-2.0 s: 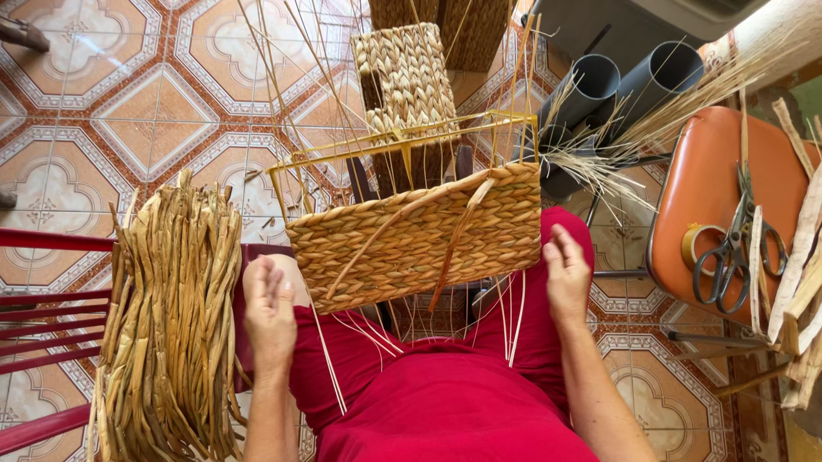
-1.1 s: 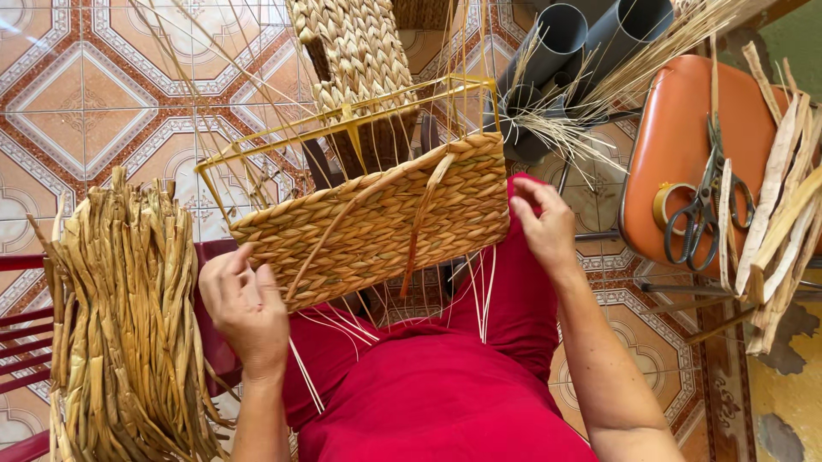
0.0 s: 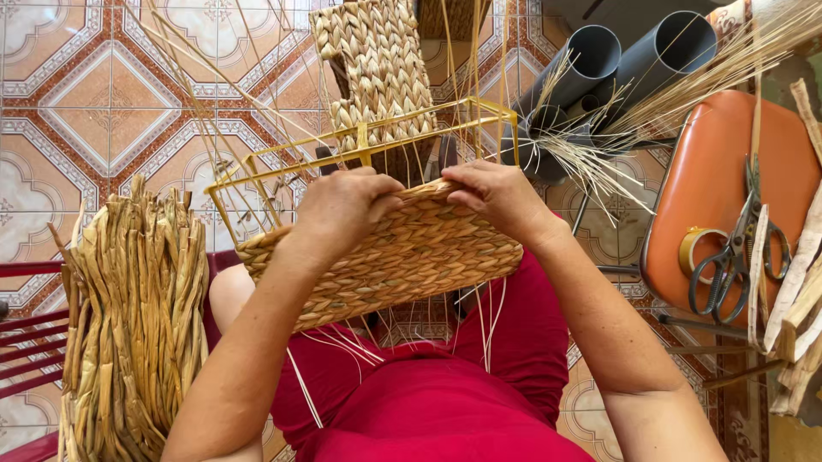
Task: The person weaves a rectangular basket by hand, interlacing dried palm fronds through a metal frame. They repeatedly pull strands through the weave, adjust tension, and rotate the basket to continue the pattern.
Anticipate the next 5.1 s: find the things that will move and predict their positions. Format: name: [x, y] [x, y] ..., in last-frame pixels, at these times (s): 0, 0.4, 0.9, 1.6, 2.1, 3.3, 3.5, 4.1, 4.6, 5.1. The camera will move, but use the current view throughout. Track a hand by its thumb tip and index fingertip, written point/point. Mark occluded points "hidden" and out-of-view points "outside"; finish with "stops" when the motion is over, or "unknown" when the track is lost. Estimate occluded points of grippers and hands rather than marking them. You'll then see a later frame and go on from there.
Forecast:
left hand: [401, 201]/[397, 191] [443, 190]/[439, 185] [439, 151]/[439, 155] [429, 213]/[432, 175] [416, 187]/[413, 195] [387, 203]/[381, 189] [385, 198]/[380, 190] [400, 195]/[383, 187] [416, 173]/[416, 175] [371, 207]/[367, 206]
right hand: [451, 196]/[446, 167] [452, 169]/[456, 160] [459, 162]/[457, 157] [450, 171]/[452, 159] [435, 183]/[434, 179] [425, 192]/[424, 180] [430, 168]/[430, 164] [413, 182]/[415, 174] [429, 172]/[428, 169] [413, 176]/[417, 172]

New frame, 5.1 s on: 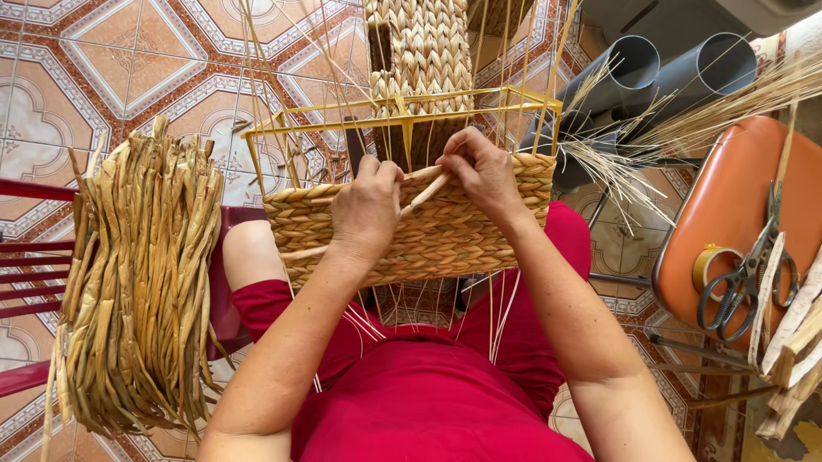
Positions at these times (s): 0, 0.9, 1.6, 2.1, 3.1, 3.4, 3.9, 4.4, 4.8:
left hand: [399, 180]/[394, 179] [437, 160]/[434, 147] [377, 191]/[387, 165] [377, 200]/[363, 200] [404, 199]/[403, 194] [398, 159]/[398, 153] [397, 149]/[391, 146] [363, 166]/[373, 163] [271, 217]/[268, 204]
right hand: [445, 156]/[449, 152] [447, 158]/[443, 155] [423, 168]/[426, 163] [424, 163]/[431, 156] [422, 159]/[428, 144] [415, 155]/[418, 154] [428, 160]/[419, 156] [541, 186]/[550, 171] [548, 193]/[551, 177]

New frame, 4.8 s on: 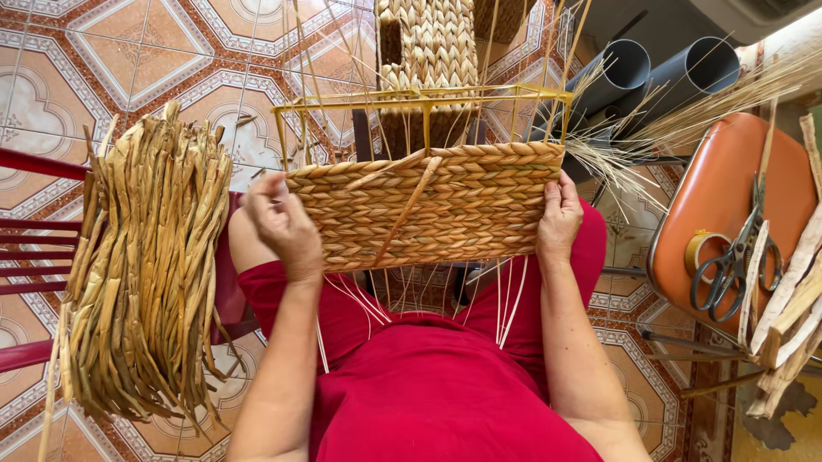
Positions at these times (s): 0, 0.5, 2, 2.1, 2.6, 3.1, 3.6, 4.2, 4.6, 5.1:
rectangular woven basket on yellow metal frame: [424, 193] [438, 198] [443, 201] [440, 201] [498, 197] [455, 193] [454, 203] [464, 205] [449, 197] [449, 197]
left hand: [284, 192]/[283, 178] [308, 212]/[300, 194] [451, 170]/[447, 165] [453, 184]/[451, 181] [440, 169]/[453, 155] [418, 169]/[411, 167] [432, 158]/[428, 156] [411, 181]/[400, 175] [233, 186]/[232, 180] [193, 179]/[188, 186]
right hand: [551, 183]/[553, 167] [566, 192]/[571, 178] [460, 160]/[453, 153] [462, 166]/[455, 160] [488, 164]/[493, 161] [435, 174]/[435, 155] [441, 163]/[441, 156] [436, 167]/[439, 161] [486, 198]/[478, 186] [500, 216]/[491, 207]

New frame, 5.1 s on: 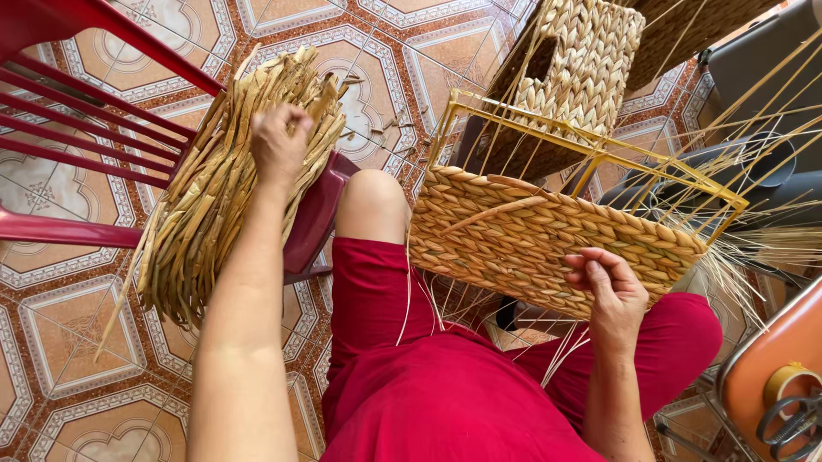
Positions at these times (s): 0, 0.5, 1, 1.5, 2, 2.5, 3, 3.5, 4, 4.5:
rectangular woven basket on yellow metal frame: [563, 221] [563, 221] [563, 221] [568, 235] [564, 236] [568, 237] [571, 235] [565, 236] [565, 234] [571, 236]
pale yellow dried frond: [280, 135] [232, 43] [432, 211] [426, 174] [419, 178] [410, 192] [408, 194] [399, 209] [382, 239] [407, 172]
left hand: [308, 118]/[301, 121] [422, 78]/[414, 66] [538, 259]/[546, 240] [537, 194]/[537, 189] [532, 200]/[532, 191] [530, 219]/[548, 183] [518, 177]/[518, 169] [538, 171]/[534, 154] [496, 183]/[485, 164] [497, 182]/[502, 180]
right hand: [594, 264]/[587, 252] [596, 266]/[594, 249] [542, 256]/[546, 249] [558, 198]/[563, 195] [543, 227]/[553, 223] [556, 170]/[561, 172] [526, 195]/[535, 176] [548, 181]/[549, 173] [526, 182]/[523, 176] [546, 173]/[545, 166]

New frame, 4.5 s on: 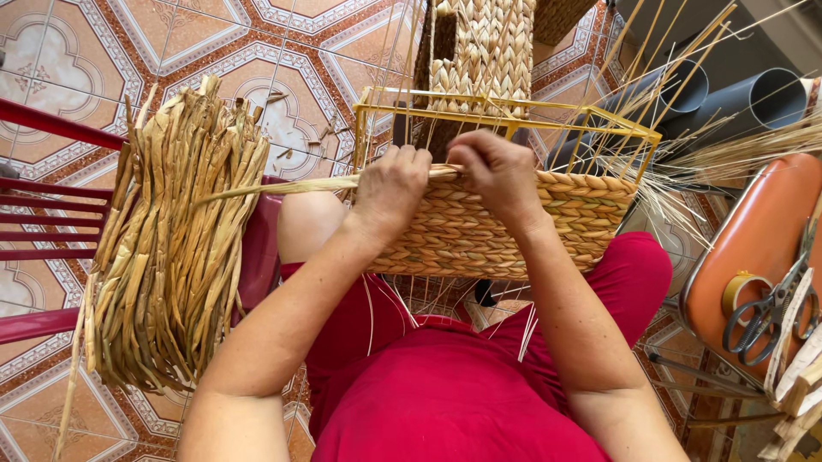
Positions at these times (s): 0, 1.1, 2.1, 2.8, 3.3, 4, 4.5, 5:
rectangular woven basket on yellow metal frame: [496, 205] [498, 207] [493, 209] [493, 206] [492, 208] [478, 198] [493, 199] [493, 199]
pale yellow dried frond: [321, 185] [250, 83] [235, 182] [386, 211] [339, 289] [321, 280] stops
golden-brown dried frond: hidden hidden hidden hidden hidden hidden [201, 191] [132, 54]
left hand: [416, 170]/[419, 167] [428, 170]/[421, 125] [384, 160]/[376, 152] [392, 177]/[390, 174] [411, 182]/[410, 169] [331, 171]/[331, 160] [223, 171]/[214, 170] [155, 80]/[136, 56]
right hand: [454, 151]/[452, 144] [422, 164]/[421, 157] [407, 168]/[407, 157] [409, 158]/[412, 153] [407, 160]/[409, 155] [415, 165]/[413, 153] [470, 213]/[461, 207] [466, 210]/[459, 200]

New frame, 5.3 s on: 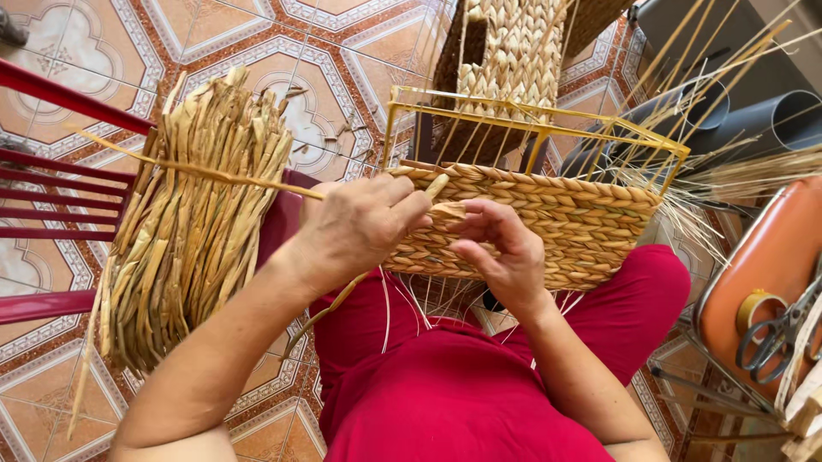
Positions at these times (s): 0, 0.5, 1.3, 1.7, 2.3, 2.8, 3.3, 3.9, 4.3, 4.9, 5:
pale yellow dried frond: [356, 280] [356, 280] [356, 280] [390, 253] [269, 266] [379, 247] [432, 193] [284, 127] [429, 39] [288, 173] [283, 172]
golden-brown dried frond: [263, 182] [294, 220] [296, 209] [298, 217] [290, 220] [294, 217] [293, 222] [270, 225] [290, 222] [289, 226] [293, 230]
left hand: [431, 214]/[424, 202] [440, 225]/[441, 210] [435, 176]/[432, 166] [438, 172]/[432, 168] [433, 194]/[429, 177] [432, 166]/[426, 168] [434, 200]/[429, 162] [402, 163]/[394, 153] [424, 140]/[422, 141] [404, 179]/[385, 161] [420, 198]/[400, 172]
right hand: [461, 240]/[470, 208] [449, 218]/[449, 212] [460, 189]/[463, 185] [455, 184]/[457, 182] [453, 146]/[458, 149] [460, 183]/[459, 179] [443, 135]/[450, 137] [422, 165]/[424, 155] [443, 153]/[440, 145] [428, 150]/[429, 147] [426, 151]/[428, 147]

